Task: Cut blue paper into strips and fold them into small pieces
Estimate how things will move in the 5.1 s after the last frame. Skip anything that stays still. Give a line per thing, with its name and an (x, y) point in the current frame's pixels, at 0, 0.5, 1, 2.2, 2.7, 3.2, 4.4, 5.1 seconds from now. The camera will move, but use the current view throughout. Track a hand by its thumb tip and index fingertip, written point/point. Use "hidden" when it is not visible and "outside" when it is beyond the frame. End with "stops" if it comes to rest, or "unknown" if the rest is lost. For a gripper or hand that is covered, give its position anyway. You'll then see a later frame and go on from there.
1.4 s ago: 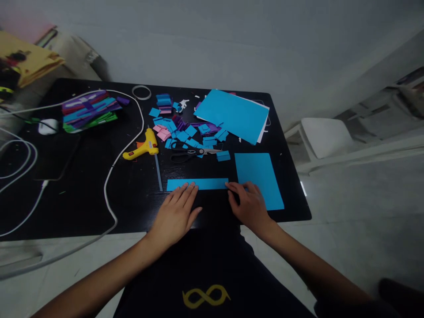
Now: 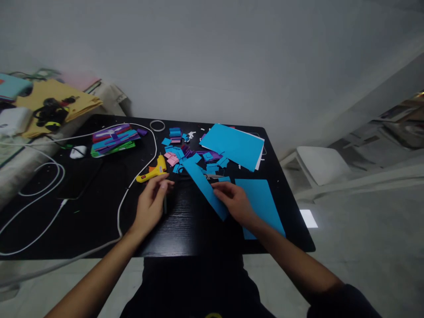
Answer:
long blue paper strip: (204, 187) (197, 205) (201, 213) (185, 204) (185, 204) (184, 205) (181, 209) (180, 209)
left hand: (169, 184)/(172, 177) (210, 191)/(208, 184) (202, 178)/(205, 189) (207, 184)/(200, 192) stops
right hand: (213, 193)/(208, 188) (205, 179)/(207, 181) (205, 184)/(208, 186) (207, 182)/(206, 186) (208, 181)/(206, 187) (205, 184)/(207, 187) (204, 188)/(203, 185) (203, 189)/(202, 187)

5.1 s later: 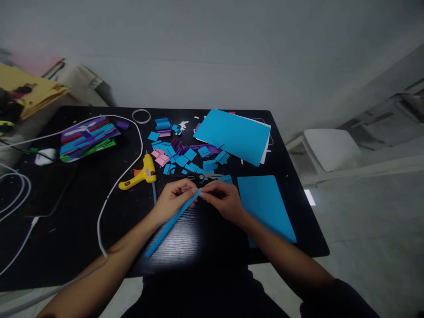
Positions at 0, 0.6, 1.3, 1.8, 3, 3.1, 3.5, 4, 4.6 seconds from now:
left hand: (200, 189)/(198, 195) (198, 190)/(196, 193) (199, 190)/(196, 194) (200, 189)/(197, 195) (206, 192)/(201, 198) (205, 192)/(201, 198) (204, 194)/(200, 199) stops
right hand: (200, 195)/(199, 191) (200, 195)/(199, 192) (201, 193)/(201, 194) (199, 196)/(203, 197) (202, 188)/(206, 197) stops

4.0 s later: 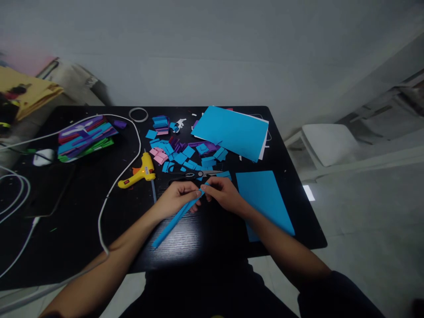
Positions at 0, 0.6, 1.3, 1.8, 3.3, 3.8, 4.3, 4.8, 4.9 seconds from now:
long blue paper strip: (178, 216) (179, 214) (183, 205) (190, 198) (192, 201) (188, 201) (197, 192) (200, 190) (200, 190)
right hand: (200, 186)/(207, 195) (200, 187)/(206, 195) (208, 179)/(208, 189) (201, 181)/(206, 187) (200, 187)/(202, 192) (207, 179)/(213, 185) (214, 171)/(219, 177) (200, 183)/(204, 191) (199, 185)/(202, 193)

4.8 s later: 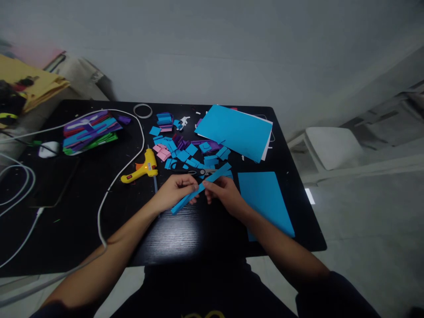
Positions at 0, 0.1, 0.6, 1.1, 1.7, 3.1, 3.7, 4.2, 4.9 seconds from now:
long blue paper strip: (201, 187) (202, 188) (202, 190) (201, 191) (201, 191) (203, 214) (204, 219) (205, 222) (205, 222)
right hand: (203, 181)/(206, 189) (201, 182)/(204, 191) (201, 183)/(204, 192) (200, 184)/(203, 194) (202, 181)/(204, 191) (194, 196)/(197, 199) (201, 184)/(203, 186) stops

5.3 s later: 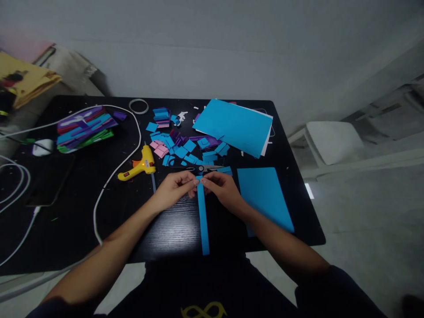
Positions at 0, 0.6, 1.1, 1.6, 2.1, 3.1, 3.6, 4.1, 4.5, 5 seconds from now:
long blue paper strip: (203, 215) (204, 220) (210, 221) (221, 212) (221, 210) (219, 206) (210, 197) (207, 195) (204, 194) (202, 189)
left hand: (201, 181)/(197, 187) (201, 182)/(196, 188) (201, 185)/(201, 178) (200, 189)/(202, 184) (197, 191)/(198, 187) (195, 191)/(195, 188) (197, 187)/(195, 187) (194, 180)/(190, 183) (196, 184)/(191, 185) (199, 180)/(193, 184)
right hand: (199, 180)/(201, 183) (200, 181)/(201, 185) (199, 182)/(200, 187) (198, 183)/(198, 188) (196, 188)/(197, 196) (195, 189)/(194, 196) (195, 189)/(194, 193) (194, 190)/(194, 196) (192, 192)/(193, 197) (196, 185)/(195, 193)

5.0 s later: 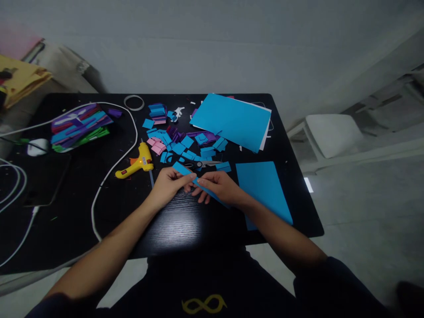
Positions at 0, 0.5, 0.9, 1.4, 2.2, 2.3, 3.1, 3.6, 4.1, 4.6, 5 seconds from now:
long blue paper strip: (201, 185) (198, 184) (197, 184) (190, 180) (192, 179) (191, 178) (191, 178) (192, 179) (193, 178) (176, 165) (175, 166)
left hand: (197, 176)/(192, 180) (198, 178)/(192, 180) (196, 178)/(192, 180) (196, 177)/(192, 180) (194, 176)/(191, 178) (186, 168)/(183, 173) (192, 173)/(188, 176) (167, 152)/(171, 157) (197, 175)/(191, 177) (187, 166)/(184, 172) (189, 170)/(186, 173)

